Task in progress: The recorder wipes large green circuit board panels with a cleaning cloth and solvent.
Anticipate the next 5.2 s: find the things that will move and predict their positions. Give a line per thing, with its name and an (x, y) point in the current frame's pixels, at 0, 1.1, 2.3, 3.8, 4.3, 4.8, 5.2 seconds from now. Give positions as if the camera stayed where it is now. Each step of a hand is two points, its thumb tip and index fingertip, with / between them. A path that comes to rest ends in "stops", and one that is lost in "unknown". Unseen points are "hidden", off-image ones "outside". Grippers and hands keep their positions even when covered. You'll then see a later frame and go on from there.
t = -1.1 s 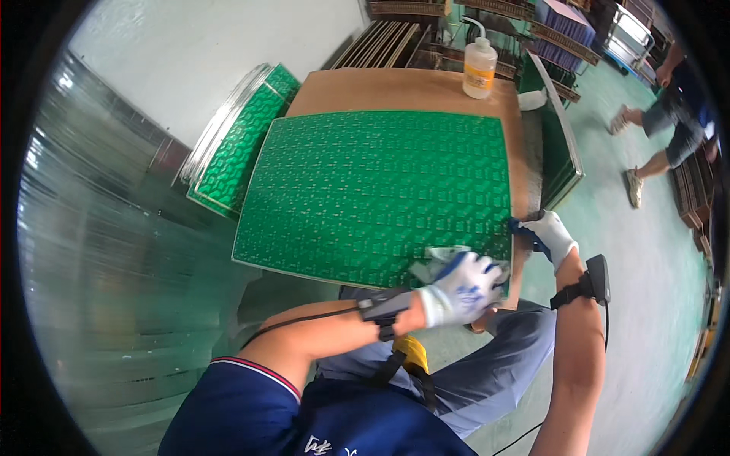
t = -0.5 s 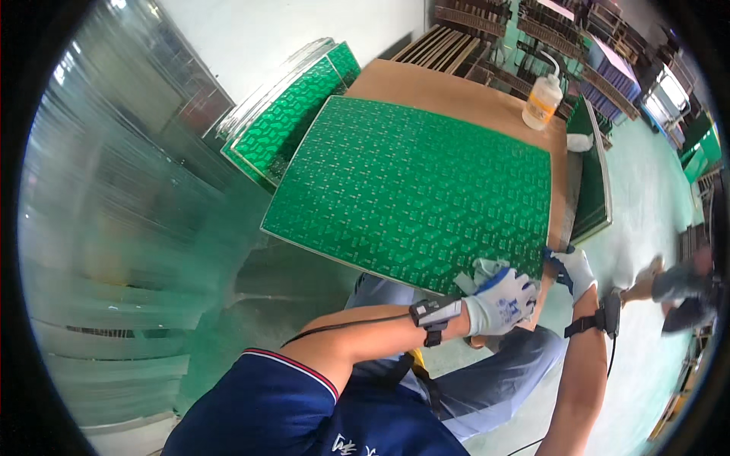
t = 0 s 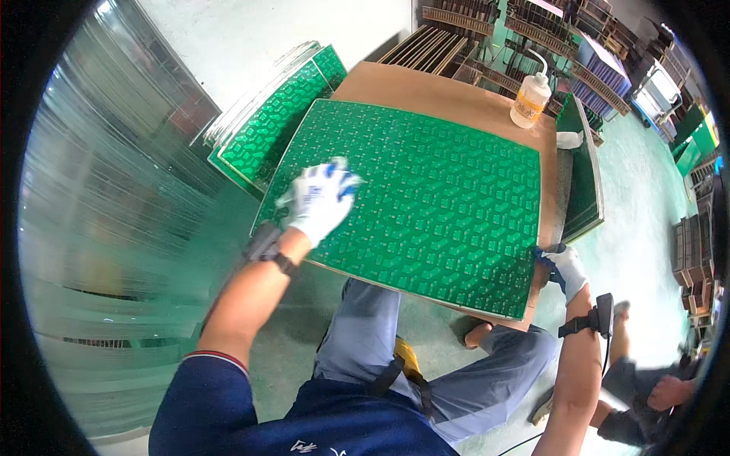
large green circuit board panel: (413, 201) (409, 195) (410, 196) (414, 198) (400, 188) (393, 205) (399, 216)
pale cleaning cloth: (319, 188) (395, 263) (358, 253) (492, 172) (396, 222) (469, 169) (354, 99)
left hand: (349, 185)/(345, 175) (424, 296)/(434, 289) (367, 293)/(391, 274) (523, 198)/(529, 185) (411, 254)/(433, 221) (501, 188)/(501, 179) (361, 98)/(371, 91)
right hand: (536, 250)/(540, 247) (548, 255)/(547, 253) (546, 254)/(541, 252) (516, 249)/(525, 251) (513, 241)/(525, 250) (525, 268)/(531, 258) (520, 273)/(530, 259)

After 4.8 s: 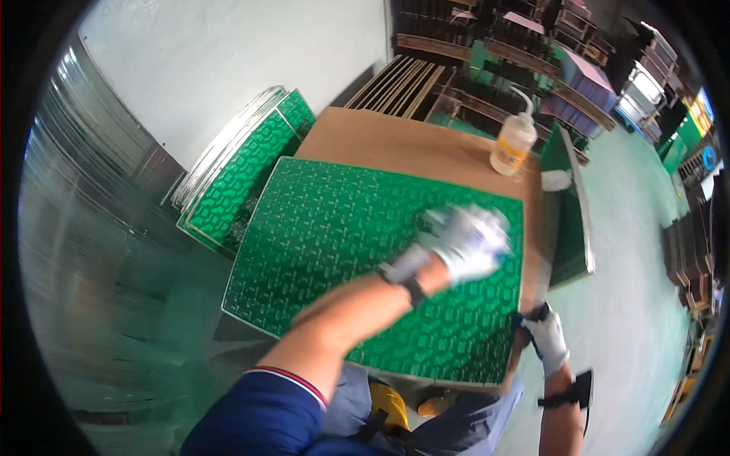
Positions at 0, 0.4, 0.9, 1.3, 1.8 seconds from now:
large green circuit board panel: (379, 264) (386, 278) (381, 272) (375, 274) (214, 253)
pale cleaning cloth: (459, 230) (332, 154) (377, 129) stops
left hand: (493, 248)/(493, 238) (339, 151)/(350, 142) (257, 241)/(244, 230) (243, 273)/(243, 271) (48, 264)/(50, 258)
right hand: (518, 322)/(525, 309) (513, 329)/(523, 313) (498, 389)/(502, 383) (480, 384)/(504, 370) (432, 398)/(430, 375)

